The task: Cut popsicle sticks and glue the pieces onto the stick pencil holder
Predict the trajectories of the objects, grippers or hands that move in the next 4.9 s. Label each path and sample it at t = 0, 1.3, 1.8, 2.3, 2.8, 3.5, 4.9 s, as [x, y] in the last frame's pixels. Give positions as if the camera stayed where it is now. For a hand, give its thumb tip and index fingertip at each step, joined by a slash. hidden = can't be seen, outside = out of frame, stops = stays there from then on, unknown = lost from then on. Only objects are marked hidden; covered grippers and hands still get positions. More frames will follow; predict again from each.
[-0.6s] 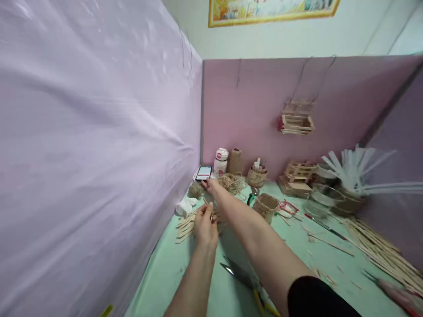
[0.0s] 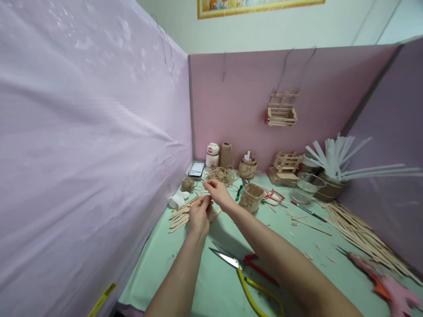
scissors with red and yellow handles: [239, 266] [239, 266] [239, 266] [239, 266] [239, 266] [239, 265] [309, 223]
left hand: [211, 195]/[210, 198] [194, 174]/[196, 165] [194, 173]/[196, 163] [205, 165]/[206, 165] [258, 257]/[262, 249] [233, 246]/[231, 240] [223, 208]/[223, 211]

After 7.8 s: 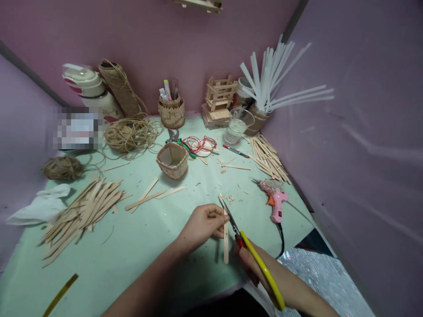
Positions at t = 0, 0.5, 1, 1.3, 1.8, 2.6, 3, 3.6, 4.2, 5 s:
scissors with red and yellow handles: [239, 235] [237, 234] [236, 234] [237, 234] [235, 233] [254, 229] [298, 220] [287, 217] [244, 205] [244, 191]
wooden popsicle stick: [226, 238] [224, 238] [223, 239] [223, 238] [222, 239] [222, 228] hidden hidden [205, 199] [218, 230]
left hand: [232, 215]/[228, 219] [231, 217]/[226, 222] [230, 217]/[224, 222] [231, 217]/[224, 223] [231, 219]/[224, 224] [228, 209]/[223, 215] [251, 204]/[252, 207] [229, 186]/[230, 186] [197, 180]/[209, 181] [232, 219]/[230, 221]
right hand: [236, 245]/[237, 260] [235, 243]/[239, 262] [229, 242]/[236, 260] [229, 243]/[237, 259] [228, 242]/[238, 257] [252, 235]/[253, 250] [293, 222]/[281, 237] [283, 220]/[273, 234] [225, 217]/[235, 219] [228, 200]/[237, 202]

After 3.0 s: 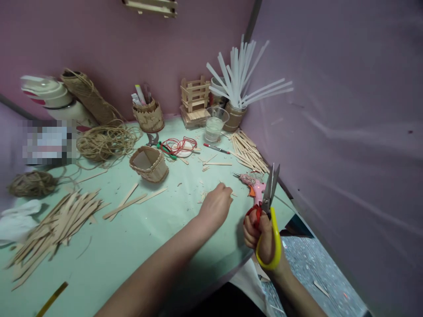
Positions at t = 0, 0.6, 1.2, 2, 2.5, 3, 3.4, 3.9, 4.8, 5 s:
scissors with red and yellow handles: [267, 208] [258, 207] [219, 200] [218, 186] [221, 204] [216, 218] [212, 217] [212, 219] stops
wooden popsicle stick: hidden hidden [182, 198] [194, 227] [190, 212] [197, 216] [197, 217] [199, 220] [201, 224] [201, 224]
left hand: [230, 199]/[232, 201] [208, 184]/[209, 184] [173, 181]/[185, 181] [206, 215]/[208, 218] [195, 198]/[197, 198] [200, 204]/[201, 205] [201, 204]/[200, 206] [203, 206]/[202, 209] [206, 211]/[205, 214] [206, 211]/[205, 214]
right hand: [261, 210]/[255, 226] [252, 209]/[248, 225] [201, 214]/[212, 214] [202, 197]/[213, 198] [213, 215]/[219, 223] [210, 231]/[218, 238] [207, 231]/[217, 240] [206, 231]/[217, 240] [208, 230]/[223, 243] [208, 228]/[224, 241]

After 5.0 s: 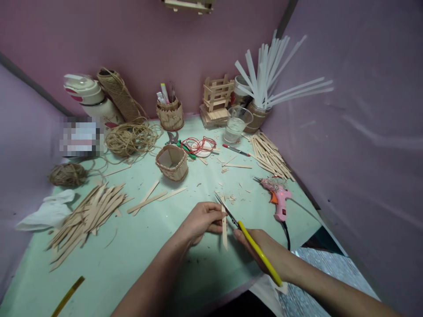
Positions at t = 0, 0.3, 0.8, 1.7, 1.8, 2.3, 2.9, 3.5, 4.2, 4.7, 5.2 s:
scissors with red and yellow handles: [238, 225] [238, 226] [236, 224] [236, 222] [236, 222] [267, 191] [264, 167] [265, 167] [257, 169] [255, 220] [241, 218]
wooden popsicle stick: [224, 227] [224, 230] [223, 228] [223, 226] [223, 226] [222, 221] [208, 199] hidden hidden hidden hidden
wooden popsicle stick: [146, 203] [146, 203] [146, 203] [146, 203] [146, 203] [146, 203] [146, 203] [146, 203] [195, 198] [226, 216] [227, 216]
left hand: [230, 214]/[228, 217] [228, 217]/[227, 221] [227, 216]/[227, 218] [229, 215]/[225, 218] [229, 215]/[225, 219] [230, 211]/[225, 209] [209, 201]/[213, 201] [133, 199]/[136, 193] [193, 201]/[194, 203] [228, 200]/[226, 203] [229, 201]/[226, 205]
right hand: [232, 232]/[249, 248] [230, 234]/[244, 252] [228, 230]/[249, 247] [229, 227]/[250, 247] [228, 227]/[250, 247] [267, 191]/[256, 214] [265, 167]/[249, 179] [264, 168]/[249, 183] [257, 170]/[244, 186] [251, 235]/[258, 241] [238, 240]/[246, 233]

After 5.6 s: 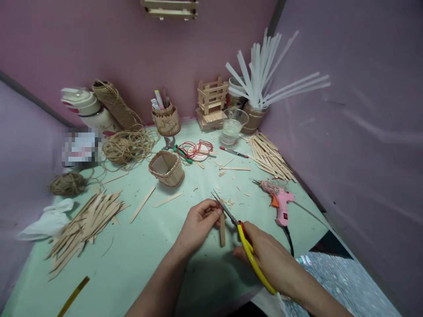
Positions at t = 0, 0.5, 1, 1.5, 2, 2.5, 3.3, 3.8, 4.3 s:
scissors with red and yellow handles: [238, 225] [238, 227] [239, 228] [237, 231] [237, 233] [268, 213] [247, 199] [241, 229] [239, 231]
wooden popsicle stick: [222, 225] [224, 231] [224, 234] [224, 236] [224, 237] [226, 216] [224, 238] [223, 228] [225, 232]
left hand: [224, 209]/[222, 212] [225, 210]/[222, 213] [225, 210]/[222, 214] [226, 213]/[224, 218] [226, 216]/[223, 220] [224, 210]/[217, 209] [231, 228]/[231, 228] [226, 213]/[223, 213] [227, 215]/[225, 215]
right hand: [235, 249]/[242, 242] [235, 250]/[243, 249] [234, 253]/[242, 251] [232, 238]/[243, 257] [231, 244]/[247, 257] [241, 227]/[256, 229] [236, 218]/[248, 221] [236, 246]/[247, 254] [233, 245]/[242, 255]

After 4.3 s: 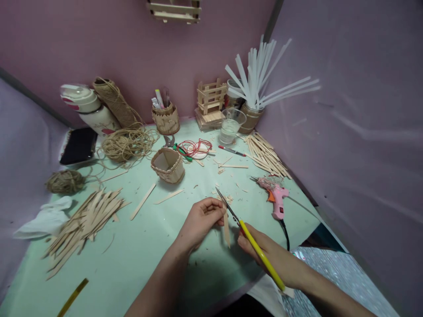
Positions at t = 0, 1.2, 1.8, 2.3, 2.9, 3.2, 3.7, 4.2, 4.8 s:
scissors with red and yellow handles: [239, 223] [238, 225] [264, 191] [251, 164] [246, 166] [246, 165] [244, 166] [254, 197] [239, 216]
wooden popsicle stick: [226, 225] [226, 230] [223, 227] [213, 213] [112, 209] hidden hidden hidden hidden
wooden popsicle stick: [143, 201] [143, 201] [143, 201] [143, 201] [143, 201] [143, 201] [148, 199] [227, 211] [225, 212]
left hand: [228, 208]/[225, 209] [228, 214]/[225, 216] [226, 210]/[223, 210] [221, 206]/[220, 205] [123, 205]/[129, 198] [139, 198]/[139, 191] [152, 200]/[153, 202] [231, 201]/[226, 198] [226, 200]/[222, 200]
right hand: [235, 235]/[243, 246] [233, 236]/[248, 250] [262, 193]/[259, 214] [247, 161]/[240, 174] [244, 165]/[237, 178] [243, 165]/[236, 179] [240, 166]/[235, 181] [244, 207]/[249, 214] [237, 234]/[242, 226]

